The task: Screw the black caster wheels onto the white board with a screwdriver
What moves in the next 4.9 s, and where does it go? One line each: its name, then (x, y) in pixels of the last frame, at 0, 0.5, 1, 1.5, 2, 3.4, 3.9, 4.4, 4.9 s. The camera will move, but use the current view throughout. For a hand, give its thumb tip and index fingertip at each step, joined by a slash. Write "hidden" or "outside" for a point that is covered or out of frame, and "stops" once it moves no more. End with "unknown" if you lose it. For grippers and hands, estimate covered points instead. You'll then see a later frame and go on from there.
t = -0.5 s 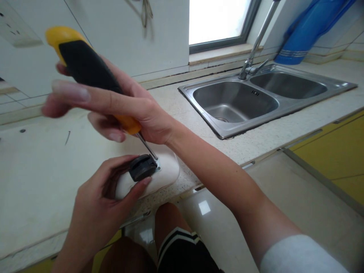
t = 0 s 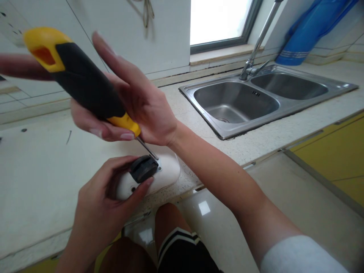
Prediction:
yellow and black screwdriver: hidden (102, 103) (86, 114) (116, 113) (123, 98) (186, 117) (194, 154) (214, 248) hidden

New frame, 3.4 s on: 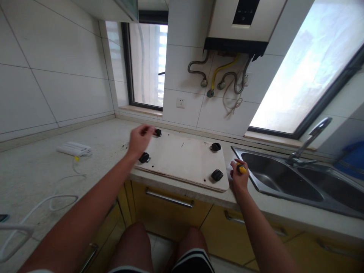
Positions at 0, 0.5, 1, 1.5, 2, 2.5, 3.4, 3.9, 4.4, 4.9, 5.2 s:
yellow and black screwdriver: (239, 165) (243, 181) (249, 208) (261, 266) outside outside (295, 215) (236, 159) (217, 155) (217, 155) (218, 153)
small dark screw: hidden hidden (133, 132) (205, 204) (207, 232) (211, 256) (233, 179) hidden hidden hidden hidden
left hand: (155, 131)/(156, 133) (126, 144)/(122, 147) (137, 131)/(131, 136) (204, 202)/(203, 200) (211, 235)/(206, 226) (214, 258)/(214, 258) (220, 181)/(222, 164) (218, 177)/(220, 164) (216, 177)/(217, 168) (217, 177)/(218, 170) (217, 178)/(218, 167)

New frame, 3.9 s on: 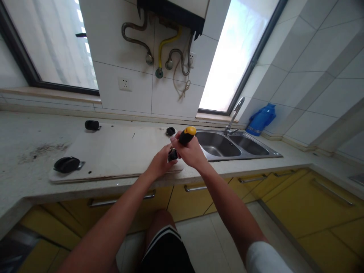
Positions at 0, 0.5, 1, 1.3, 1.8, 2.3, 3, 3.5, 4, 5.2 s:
yellow and black screwdriver: (184, 140) (169, 139) (169, 139) (171, 136) stops
right hand: (170, 138)/(176, 146) (162, 141)/(166, 147) (162, 142)/(167, 149) (158, 138)/(168, 141) (163, 133)/(159, 125) (160, 134)/(162, 127) (163, 139)/(163, 130) (162, 139)/(166, 129) (160, 140)/(164, 128) (160, 134)/(170, 126)

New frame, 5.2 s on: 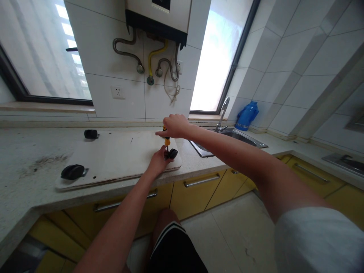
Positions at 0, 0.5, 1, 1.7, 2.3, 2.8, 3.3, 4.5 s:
yellow and black screwdriver: (167, 136) (181, 116) (189, 139) (184, 139) (184, 139) (184, 139) (187, 139) (207, 211)
small dark screw: hidden hidden hidden hidden hidden hidden (91, 137) (168, 196)
left hand: (172, 159)/(169, 147) (172, 160)/(169, 144) (169, 159)/(172, 146) (167, 159)/(163, 147) (61, 148)/(55, 152) unknown
right hand: (157, 136)/(165, 128) (176, 111)/(181, 115) (183, 139)/(185, 138) (181, 141)/(184, 140) unknown

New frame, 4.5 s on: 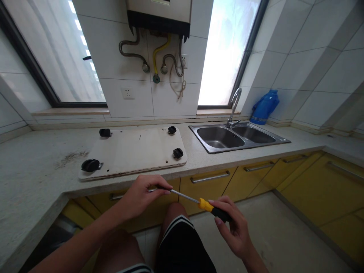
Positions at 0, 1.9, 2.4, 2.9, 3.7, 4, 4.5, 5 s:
yellow and black screwdriver: (209, 208) (220, 155) (194, 144) (178, 140) (176, 137) (176, 137) (173, 137) (173, 140)
small dark screw: (169, 190) (180, 136) (168, 148) hidden hidden hidden hidden hidden
left hand: (168, 191)/(171, 193) (171, 156)/(171, 147) (178, 158)/(178, 145) (178, 158)/(177, 151) (178, 158)/(177, 151) (177, 157)/(177, 150) (175, 157)/(176, 150) (179, 161)/(176, 150)
right hand: (215, 216)/(209, 202) (224, 157)/(229, 153) (190, 141)/(196, 140) (171, 139)/(179, 140) (168, 131)/(176, 129) (169, 129)/(176, 129) (163, 128)/(168, 129) (167, 140)/(169, 133)

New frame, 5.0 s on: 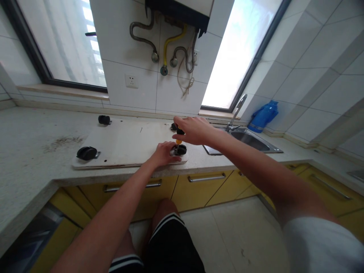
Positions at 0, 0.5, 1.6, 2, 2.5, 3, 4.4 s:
yellow and black screwdriver: (179, 137) (180, 137) (178, 136) (172, 132) (175, 133) (171, 133) (167, 137)
left hand: (180, 159)/(178, 147) (180, 159)/(178, 148) (176, 154)/(177, 153) (175, 154)/(177, 152) (174, 146)/(171, 137) (156, 114)/(173, 112) (152, 110)/(163, 109)
right hand: (173, 136)/(176, 129) (172, 138)/(179, 130) (172, 143)/(167, 136) (160, 122)/(169, 131) (161, 114)/(157, 120) (174, 125)/(169, 115) (161, 130)/(166, 114)

